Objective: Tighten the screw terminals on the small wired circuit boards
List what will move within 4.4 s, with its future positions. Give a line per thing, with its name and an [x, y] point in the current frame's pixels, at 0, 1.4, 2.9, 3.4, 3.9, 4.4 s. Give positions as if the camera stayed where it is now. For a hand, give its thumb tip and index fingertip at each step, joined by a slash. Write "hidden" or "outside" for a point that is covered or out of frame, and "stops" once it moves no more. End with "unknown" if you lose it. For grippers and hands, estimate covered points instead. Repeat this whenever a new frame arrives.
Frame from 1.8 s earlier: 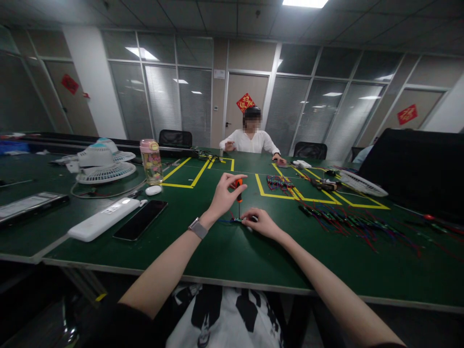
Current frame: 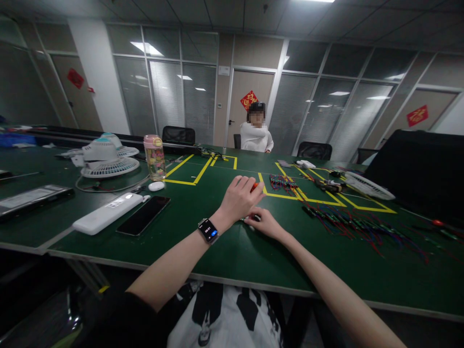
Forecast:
orange and black screwdriver: [252, 190] [243, 194] stops
left hand: [262, 195]/[262, 184] [244, 179]/[249, 170] [240, 177]/[246, 171] [244, 180]/[248, 171] [247, 182]/[248, 174] [244, 179]/[249, 173]

